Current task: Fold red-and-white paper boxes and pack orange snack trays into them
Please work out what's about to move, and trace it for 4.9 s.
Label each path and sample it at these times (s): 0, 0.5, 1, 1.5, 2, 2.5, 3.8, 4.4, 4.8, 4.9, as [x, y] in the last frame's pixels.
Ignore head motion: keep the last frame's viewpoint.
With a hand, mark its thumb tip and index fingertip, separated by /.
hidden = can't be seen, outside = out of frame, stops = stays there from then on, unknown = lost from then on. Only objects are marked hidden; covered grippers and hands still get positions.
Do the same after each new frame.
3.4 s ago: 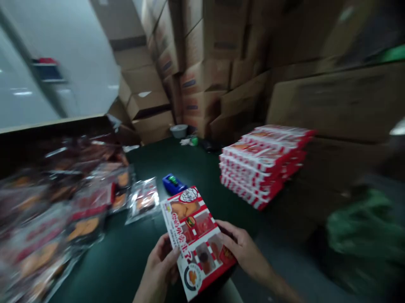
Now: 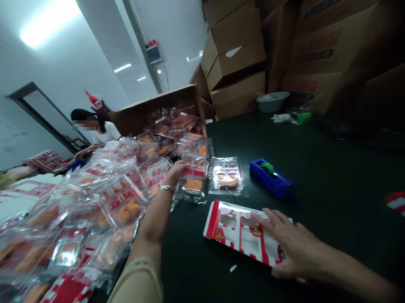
red-and-white snack box: [250, 235] [293, 240] [289, 249] [283, 272] [260, 256] [257, 269] [230, 267] outside outside outside
wrapped orange snack tray: [193, 179] [176, 242] [210, 258] [195, 275] [181, 273] [184, 273] hidden hidden hidden hidden
left hand: [191, 162]/[190, 162] [169, 231]/[166, 226] [202, 240]/[190, 211] [188, 254]/[188, 229] [175, 247]/[178, 226] [202, 251]/[217, 241] [205, 267]/[198, 257] [207, 268]/[201, 226] [216, 261]/[215, 240] [215, 260]/[219, 258]
right hand: [280, 270]/[254, 215] [333, 282]/[297, 221] [334, 288]/[297, 228] [331, 290]/[283, 236] [304, 264]/[260, 224] [296, 271]/[256, 231] [290, 290]/[269, 252] [276, 281]/[253, 257] [265, 269]/[255, 239] [267, 274]/[254, 255]

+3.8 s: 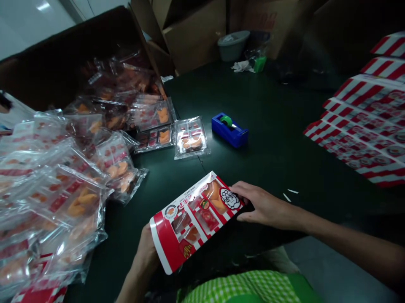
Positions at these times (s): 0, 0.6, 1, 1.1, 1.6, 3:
red-and-white snack box: [196, 219] [218, 245] [217, 251] [217, 257] [218, 271] [217, 269]
left hand: [175, 227]/[169, 221] [166, 239]/[158, 200] [182, 221]/[182, 203] [182, 221]/[187, 216] [186, 226]/[189, 229] [187, 228]/[189, 227]
right hand: [240, 218]/[226, 196] [227, 225]/[211, 209] [222, 213]/[216, 190] [223, 216]/[215, 203] [223, 214]/[221, 218] [229, 226]/[224, 221]

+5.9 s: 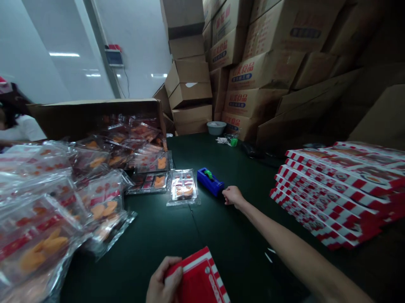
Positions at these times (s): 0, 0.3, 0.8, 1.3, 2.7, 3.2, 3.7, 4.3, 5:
red-and-white snack box: [199, 279] [195, 236] [193, 238] [194, 269] hidden hidden hidden hidden hidden
left hand: [182, 259]/[182, 261] [181, 263]/[186, 254] [208, 286]/[223, 282] [192, 290]/[196, 280] [271, 279]/[270, 265] [73, 296]/[70, 266] outside outside outside
right hand: [222, 185]/[221, 186] [238, 191]/[246, 201] [223, 270]/[230, 282] [243, 230]/[248, 224] unknown

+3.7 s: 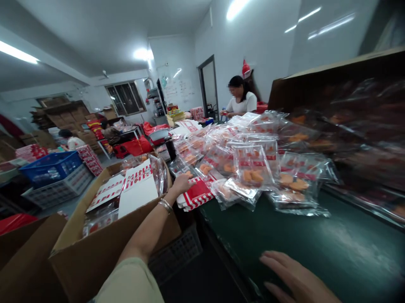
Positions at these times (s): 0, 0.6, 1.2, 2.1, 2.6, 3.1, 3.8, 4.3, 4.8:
stack of flat red-and-white boxes: [193, 194] [220, 214] [245, 205] [284, 244] stops
red-and-white paper box: hidden hidden hidden [266, 234] [273, 240] [298, 254] stops
left hand: [196, 184]/[195, 181] [221, 209]/[215, 195] [231, 183]/[230, 183] outside/[385, 265] [367, 284]/[366, 268] outside outside unknown
right hand: [269, 281]/[257, 261] [239, 179]/[234, 173] [316, 227]/[308, 218] outside outside unknown

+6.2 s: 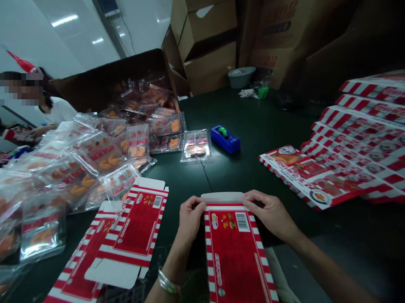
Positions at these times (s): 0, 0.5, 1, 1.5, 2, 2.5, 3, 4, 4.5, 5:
red-and-white paper box: [235, 250] [237, 267] [238, 262] [237, 268] [241, 261] [250, 264] [239, 266] [228, 222] [227, 221] [216, 195]
left hand: [206, 201]/[204, 206] [212, 214]/[209, 210] [210, 214]/[207, 212] [212, 215]/[208, 217] [216, 206]/[221, 210] [216, 215]/[218, 209] [214, 209]/[211, 213] [202, 207]/[205, 214] [202, 207]/[205, 212] [189, 188]/[189, 183]
right hand: [240, 200]/[243, 206] [240, 214]/[245, 215] [238, 208]/[239, 209] [235, 219]/[235, 218] [240, 209]/[241, 212] [238, 210]/[249, 219] [248, 207]/[240, 207] [227, 132]/[229, 132] [230, 140]/[230, 141] [249, 125]/[253, 138]

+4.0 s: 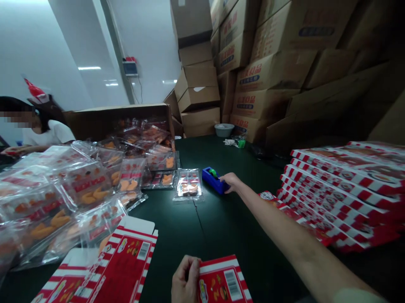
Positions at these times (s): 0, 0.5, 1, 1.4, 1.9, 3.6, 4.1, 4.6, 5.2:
wrapped orange snack tray: [189, 183] [189, 183] [189, 183] [189, 183] [189, 183] [185, 210] [182, 204] stops
red-and-white paper box: [221, 282] [221, 282] [209, 241] [194, 210] [204, 235] [189, 163] stops
red-and-white paper box: [120, 265] [120, 265] [120, 265] [120, 265] [120, 265] [120, 265] [111, 275] [204, 261] [194, 264]
left hand: [198, 256]/[199, 267] [198, 256]/[200, 265] [193, 230]/[193, 226] [222, 254]/[238, 258] [226, 280]/[241, 263] [123, 268]/[126, 250] [106, 243]/[108, 235] [162, 260]/[158, 243] [158, 260]/[156, 245]
right hand: [219, 174]/[220, 175] [221, 182]/[221, 183] [239, 176]/[243, 187] [242, 236]/[242, 253] [255, 243]/[242, 212] [181, 196]/[190, 189] [152, 240]/[153, 232] unknown

